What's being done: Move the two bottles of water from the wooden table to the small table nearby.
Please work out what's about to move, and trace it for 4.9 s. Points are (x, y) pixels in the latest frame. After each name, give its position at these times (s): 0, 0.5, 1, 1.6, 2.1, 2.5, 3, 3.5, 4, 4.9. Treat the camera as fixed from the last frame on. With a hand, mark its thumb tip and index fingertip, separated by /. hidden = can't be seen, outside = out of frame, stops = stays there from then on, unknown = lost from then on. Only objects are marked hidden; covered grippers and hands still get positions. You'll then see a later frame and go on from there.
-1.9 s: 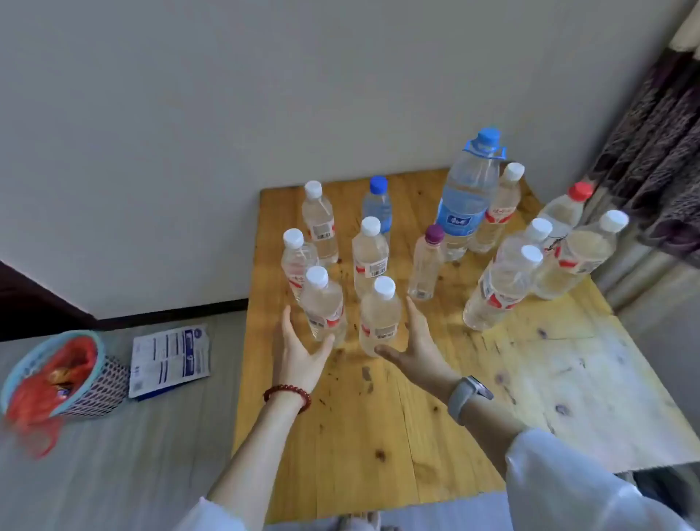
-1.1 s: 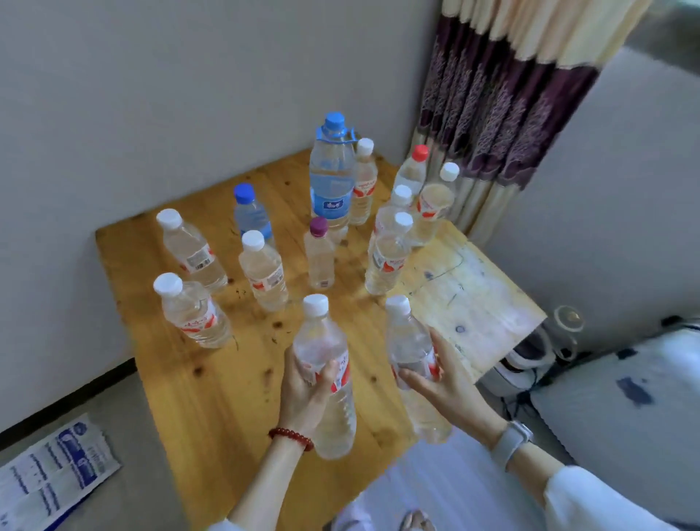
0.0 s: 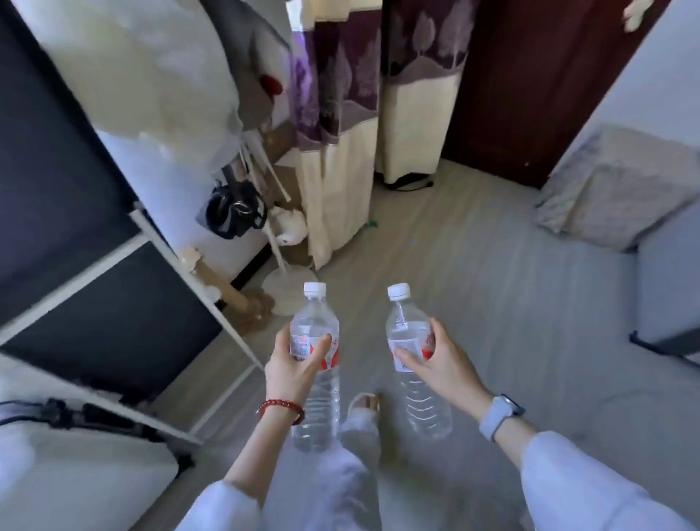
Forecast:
white-capped water bottle: (315, 367) (462, 181) (553, 105) (610, 74) (642, 92) (633, 97) (636, 97) (637, 97) (637, 97) hidden
white-capped water bottle: (417, 361) (534, 203) (610, 129) (656, 86) (670, 107) (653, 106) (649, 104) (652, 101) (652, 101) hidden
left hand: (322, 341)/(303, 333) (475, 176)/(459, 174) (566, 99)/(553, 98) (623, 70)/(607, 69) (650, 97)/(633, 92) (641, 103)/(623, 96) (642, 104)/(626, 98) (638, 105)/(623, 97) (612, 75)/(597, 77) (611, 244)/(599, 256)
right hand: (393, 355)/(414, 340) (523, 189)/(543, 192) (603, 119)/(617, 125) (650, 79)/(663, 81) (660, 108)/(676, 108) (646, 108)/(658, 103) (644, 108)/(653, 101) (650, 102)/(662, 99) (634, 73)/(623, 77) (576, 211)/(562, 223)

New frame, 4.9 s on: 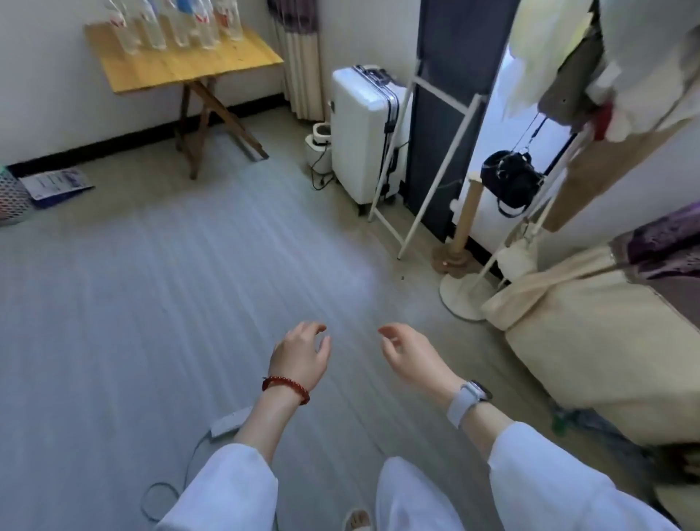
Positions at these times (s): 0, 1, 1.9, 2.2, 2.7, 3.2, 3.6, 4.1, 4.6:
white-capped water bottle: (124, 28) (124, 28) (124, 28) (120, 27) (128, 29) (181, 22) (250, 50) (325, 116) (406, 242)
white-capped water bottle: (152, 25) (152, 25) (152, 25) (155, 24) (154, 21) (204, 23) (253, 51) (296, 129) (340, 259)
left hand: (324, 332)/(321, 323) (148, 80)/(151, 83) (123, 12)/(110, 12) (131, 17)/(104, 11) (130, 13)/(115, 8) outside/(182, 4) (248, 30)/(257, 26) (318, 98)/(341, 97) (401, 227)/(438, 231)
right hand: (381, 337)/(377, 330) (194, 71)/(200, 82) (146, 7)/(156, 6) (142, 18)/(156, 15) (140, 8)/(156, 11) (195, 13)/(205, 9) (244, 29)/(265, 40) (298, 103)/(308, 127) (355, 233)/(349, 269)

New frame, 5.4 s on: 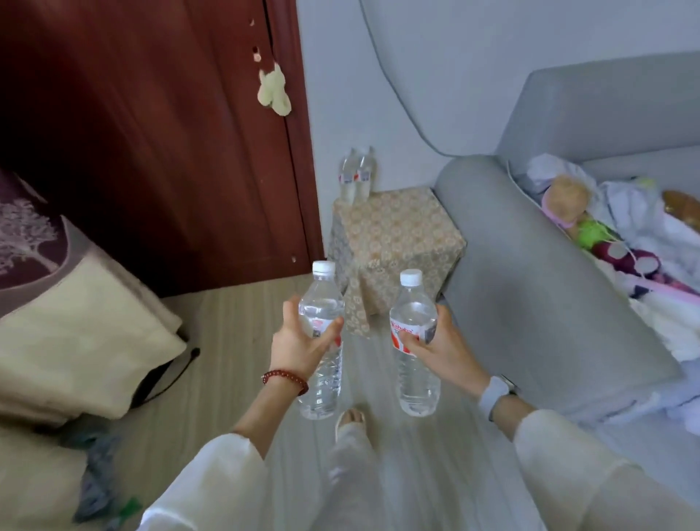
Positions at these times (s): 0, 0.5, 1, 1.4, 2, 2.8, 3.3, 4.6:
white-capped water bottle: (320, 340) (367, 175) (390, 164) (390, 168) (389, 163) (386, 152) (383, 154) hidden
white-capped water bottle: (415, 343) (418, 181) (420, 166) (410, 166) (407, 160) (398, 161) (396, 161) hidden
left hand: (338, 322)/(307, 305) (380, 176)/(356, 165) (401, 171)/(378, 165) (400, 176)/(380, 169) (391, 164)/(378, 173) (385, 161)/(378, 148) (381, 164)/(376, 151) outside
right hand: (398, 336)/(422, 309) (405, 183)/(424, 172) (412, 175)/(425, 164) (402, 174)/(413, 167) (401, 167)/(407, 159) (391, 166)/(400, 165) (390, 165)/(399, 166) outside

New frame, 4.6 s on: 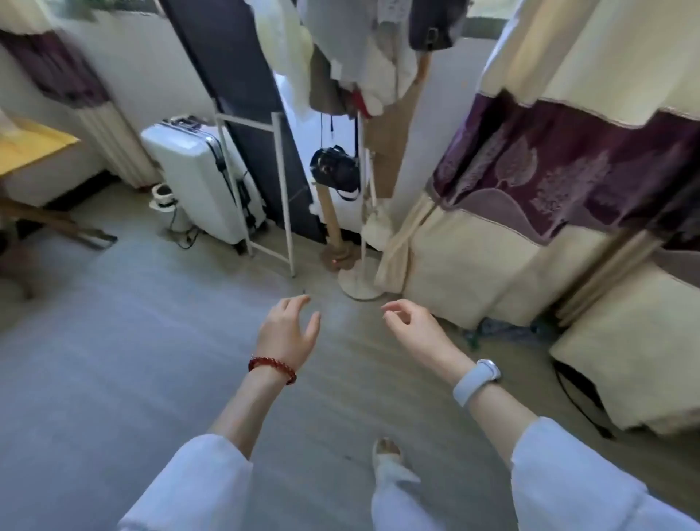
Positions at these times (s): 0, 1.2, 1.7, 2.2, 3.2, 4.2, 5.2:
white-capped water bottle: hidden outside outside outside outside (92, 138) (329, 385)
white-capped water bottle: hidden outside outside outside outside (84, 155) (247, 459)
left hand: (313, 309)/(304, 294) outside outside outside outside (95, 137)/(122, 128) (327, 415)/(385, 406)
right hand: (382, 312)/(376, 311) (0, 121)/(2, 126) outside outside outside (95, 152)/(115, 160) (276, 463)/outside

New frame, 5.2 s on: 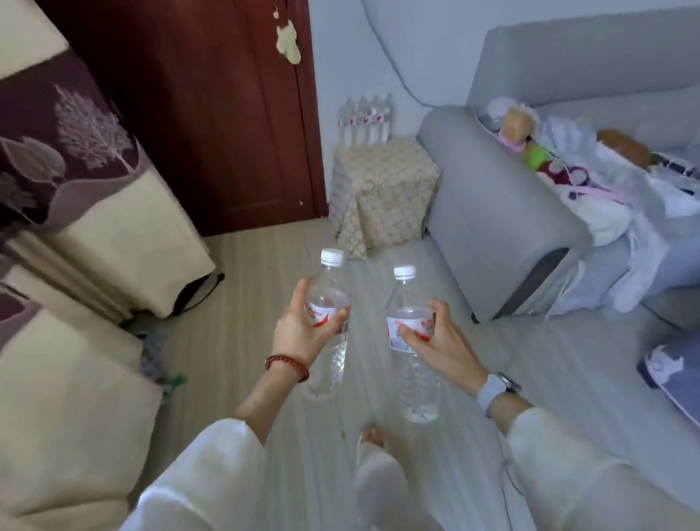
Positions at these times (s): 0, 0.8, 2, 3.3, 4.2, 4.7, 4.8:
white-capped water bottle: (326, 323) (356, 104) (347, 117) (349, 92) hidden hidden hidden
white-capped water bottle: (412, 344) (395, 98) (361, 107) (362, 90) hidden hidden hidden
left hand: (346, 309)/(314, 279) (366, 110)/(349, 98) (349, 134)/(342, 122) (326, 104)/(322, 107) (341, 462)/(332, 507) unknown
right hand: (397, 327)/(421, 302) (385, 107)/(400, 98) (356, 123)/(364, 117) (342, 101)/(339, 106) (277, 378)/(271, 400) unknown

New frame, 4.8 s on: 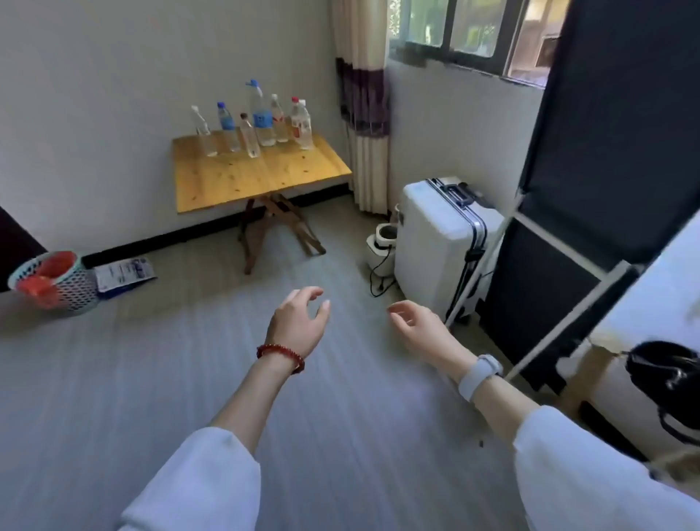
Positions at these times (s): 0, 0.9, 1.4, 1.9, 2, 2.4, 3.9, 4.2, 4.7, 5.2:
red-capped water bottle: (295, 118) (295, 118) (295, 118) (295, 118) (295, 118) (303, 111) (569, 435) outside hidden hidden
white-capped water bottle: (304, 125) (304, 125) (304, 125) (312, 123) (314, 122) (325, 120) (504, 508) outside hidden hidden
left hand: (324, 300)/(321, 292) (280, 128)/(279, 128) (280, 116)/(279, 116) (298, 115)/(287, 108) (305, 118)/(293, 108) (307, 106)/(301, 105) (589, 451)/(648, 463) outside unknown
right hand: (388, 313)/(384, 311) (315, 126)/(314, 127) (300, 113)/(312, 108) (304, 112)/(315, 115) (307, 111)/(318, 113) (318, 110)/(329, 109) (523, 469)/outside outside unknown

